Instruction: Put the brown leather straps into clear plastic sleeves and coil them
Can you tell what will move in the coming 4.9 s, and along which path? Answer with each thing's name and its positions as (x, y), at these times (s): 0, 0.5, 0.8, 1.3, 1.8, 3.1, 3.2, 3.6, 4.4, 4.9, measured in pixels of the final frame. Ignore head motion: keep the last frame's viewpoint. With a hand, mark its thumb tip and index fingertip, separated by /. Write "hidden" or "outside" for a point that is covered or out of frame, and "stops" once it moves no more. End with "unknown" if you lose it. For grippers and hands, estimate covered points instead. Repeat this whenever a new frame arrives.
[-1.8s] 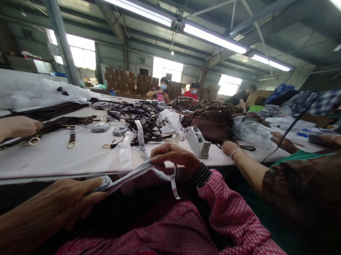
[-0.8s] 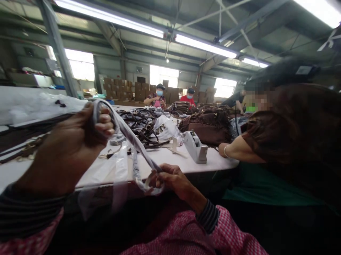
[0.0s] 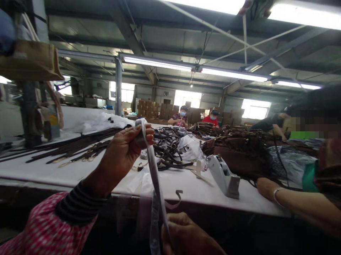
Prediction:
brown strap in clear plastic sleeve: (149, 152) (169, 142) (174, 130) (159, 122) (155, 116) (141, 172) (139, 170) (139, 155) (157, 155) (153, 173)
left hand: (141, 126)/(147, 124) (168, 127)/(174, 127) (174, 117)/(181, 115) (157, 107)/(162, 105) (164, 113)/(166, 111) unknown
right hand: (169, 224)/(164, 240) (189, 200)/(187, 183) (167, 147)/(172, 141) (161, 144)/(160, 148) (158, 142)/(150, 148) (159, 172)/(155, 184) (156, 170)/(150, 185) (145, 179)/(140, 186) (155, 173)/(152, 181) (167, 180)/(167, 173)

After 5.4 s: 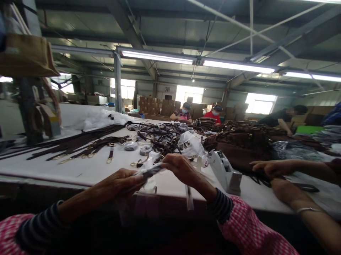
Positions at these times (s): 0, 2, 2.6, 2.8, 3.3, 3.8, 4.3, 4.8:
brown strap in clear plastic sleeve: (149, 172) (147, 153) (155, 146) (160, 151) (165, 164) (168, 175) (163, 173) (162, 173)
left hand: (145, 176)/(134, 192) (145, 148)/(148, 145) (162, 148)/(162, 149) (163, 163)/(163, 158) (159, 175)/(166, 173) (165, 175)/(167, 179) (160, 179)/(158, 181) (157, 175)/(154, 181)
right hand: (161, 164)/(163, 168) (159, 162)/(152, 164) (154, 164)/(149, 171) (157, 166)/(156, 173) (168, 172)/(169, 167) (163, 179)/(167, 172) (165, 181)/(165, 171) (166, 182)/(165, 170)

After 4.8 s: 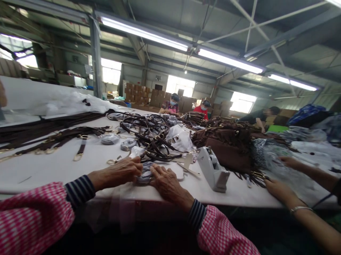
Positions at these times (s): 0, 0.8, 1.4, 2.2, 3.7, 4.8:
brown strap in clear plastic sleeve: (145, 173) (148, 165) (145, 175) (139, 171) (150, 167) (150, 175)
left hand: (139, 176)/(134, 183) (152, 168)/(143, 175) (145, 163)/(149, 171) (141, 167)/(139, 172) (152, 174)/(147, 179) (152, 182)/(153, 177)
right hand: (150, 182)/(149, 168) (179, 181)/(178, 181) (164, 180)/(160, 178) (144, 181)/(146, 186) (151, 176)/(151, 180) (154, 178)/(155, 176)

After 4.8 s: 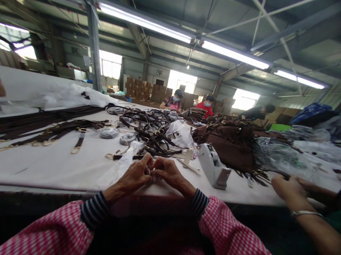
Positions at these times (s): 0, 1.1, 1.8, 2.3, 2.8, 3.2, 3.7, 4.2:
brown strap in clear plastic sleeve: (150, 170) (148, 170) (133, 191) (134, 193) (126, 189) (125, 187) (122, 184) (128, 186)
left hand: (152, 177)/(153, 172) (152, 176)/(149, 176) (136, 197)/(129, 199) (137, 194)/(132, 198) (129, 178)/(131, 183) (132, 182)/(128, 188) (133, 184)/(128, 190) (132, 189)/(128, 194)
right hand: (153, 173)/(154, 171) (150, 170)/(153, 173) (138, 189)/(139, 190) (139, 192)/(139, 196) (142, 193)/(128, 187) (138, 198)/(127, 179) (126, 188)/(128, 186) (129, 193)/(136, 189)

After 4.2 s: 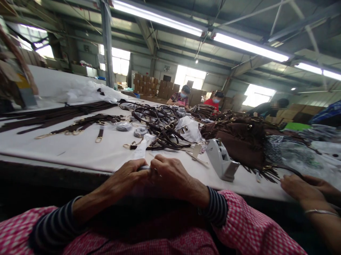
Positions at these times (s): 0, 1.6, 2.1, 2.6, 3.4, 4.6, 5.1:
brown strap in clear plastic sleeve: (147, 169) hidden hidden hidden (170, 180) (162, 192) (165, 191)
right hand: (148, 175)/(153, 172) (255, 155)/(254, 150) (238, 150)/(237, 149) (236, 165)/(240, 171) (175, 181)/(180, 190) (165, 188)/(168, 195) (171, 184)/(165, 181)

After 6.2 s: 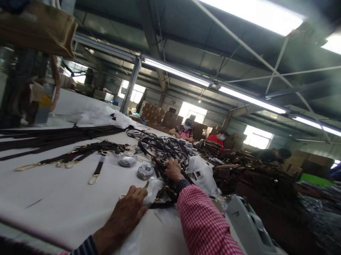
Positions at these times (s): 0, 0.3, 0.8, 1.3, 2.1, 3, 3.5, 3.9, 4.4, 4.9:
brown leather strap with buckle: hidden (182, 176) (205, 178) outside (193, 217) (196, 229) (196, 229) (196, 229) (196, 229) (199, 239)
long clear plastic sleeve: hidden hidden hidden hidden (142, 215) outside outside hidden outside outside
left hand: (144, 205)/(149, 199) (146, 202)/(148, 198) (148, 189)/(149, 191) outside (138, 218)/(131, 229) outside unknown
right hand: (167, 170)/(166, 169) (175, 169)/(177, 168) (192, 154)/(194, 161) (209, 234)/(202, 238) (190, 218)/(187, 207) (149, 197)/(148, 207) (148, 194)/(153, 198) outside outside outside/(204, 252)

